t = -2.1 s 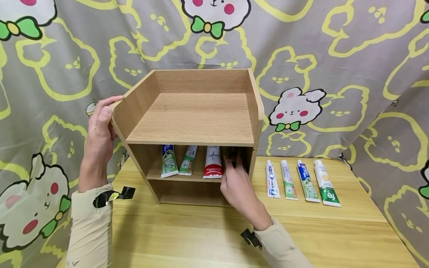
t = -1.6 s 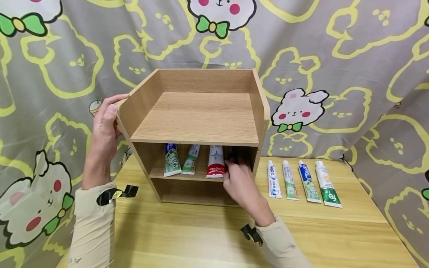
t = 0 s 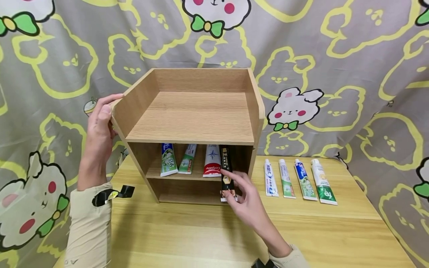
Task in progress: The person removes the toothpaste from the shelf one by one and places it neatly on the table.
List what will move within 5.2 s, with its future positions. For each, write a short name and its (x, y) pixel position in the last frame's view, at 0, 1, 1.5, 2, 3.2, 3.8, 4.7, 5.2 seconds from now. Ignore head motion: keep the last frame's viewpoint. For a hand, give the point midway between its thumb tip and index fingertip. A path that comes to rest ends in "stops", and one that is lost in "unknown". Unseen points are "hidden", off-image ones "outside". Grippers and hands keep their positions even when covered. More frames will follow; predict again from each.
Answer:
black toothpaste tube: (227, 173) (237, 190) (245, 198) (257, 209) (275, 218) (277, 221) stops
right hand: (223, 184) (235, 207) (244, 216) (257, 224) (276, 229) (277, 228) (274, 232) (276, 232)

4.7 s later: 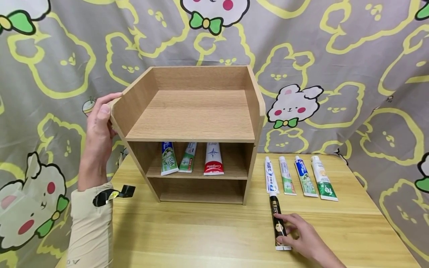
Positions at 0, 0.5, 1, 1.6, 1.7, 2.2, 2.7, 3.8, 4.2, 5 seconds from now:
black toothpaste tube: (278, 220) (282, 221) (277, 201) stops
right hand: (276, 229) (278, 229) (277, 217) (259, 204) (256, 201) (240, 188) (222, 171) (206, 156) (204, 156) (209, 161)

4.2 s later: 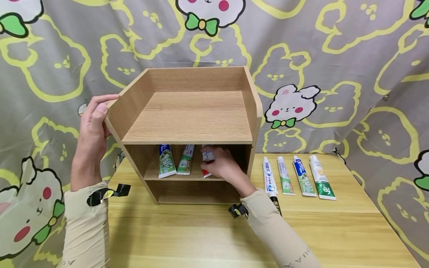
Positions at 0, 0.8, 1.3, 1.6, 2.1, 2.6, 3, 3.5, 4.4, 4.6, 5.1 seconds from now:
white and red Colgate toothpaste tube: (207, 159) (207, 164) (208, 169) (210, 173) (209, 182) (212, 197) (221, 205) (230, 206) (260, 208) (269, 207) (286, 208)
right hand: (202, 158) (207, 163) (208, 172) (210, 176) (211, 188) (216, 203) (222, 215) (231, 219) (264, 221) (272, 220) (290, 217)

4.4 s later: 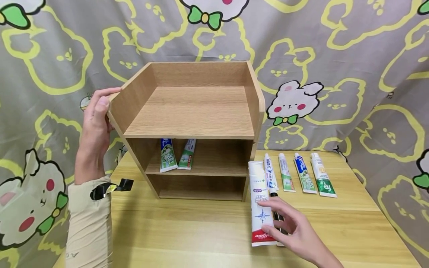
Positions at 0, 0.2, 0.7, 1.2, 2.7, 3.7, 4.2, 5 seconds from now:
white and red Colgate toothpaste tube: (260, 203) (269, 202) (286, 203) (297, 207) (300, 224) (302, 225) stops
right hand: (263, 216) (271, 215) (289, 213) (299, 214) (301, 229) (304, 224) (287, 210) (244, 196)

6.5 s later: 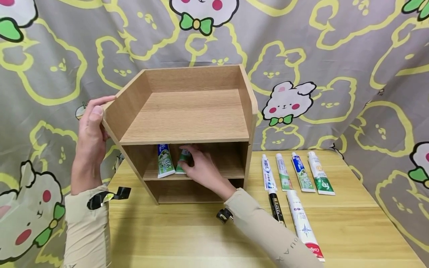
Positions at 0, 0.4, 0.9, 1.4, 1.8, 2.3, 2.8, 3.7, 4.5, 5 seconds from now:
white and light green toothpaste tube: (183, 159) (182, 159) (187, 157) (192, 159) (193, 162) (192, 166) (197, 168) (203, 176) (221, 184) (233, 184)
right hand: (179, 154) (176, 156) (181, 158) (187, 159) (190, 163) (191, 171) (195, 174) (203, 186) (222, 199) (235, 200)

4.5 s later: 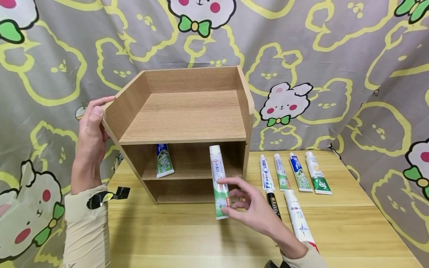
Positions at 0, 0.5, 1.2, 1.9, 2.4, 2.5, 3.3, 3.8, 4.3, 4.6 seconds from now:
white and light green toothpaste tube: (219, 182) (231, 183) (253, 188) (277, 194) (292, 196) (293, 197) (313, 209) (318, 216) (318, 220) (317, 220)
right hand: (220, 198) (233, 199) (256, 204) (282, 208) (296, 209) (298, 209) (318, 219) (323, 225) (324, 228) (324, 230)

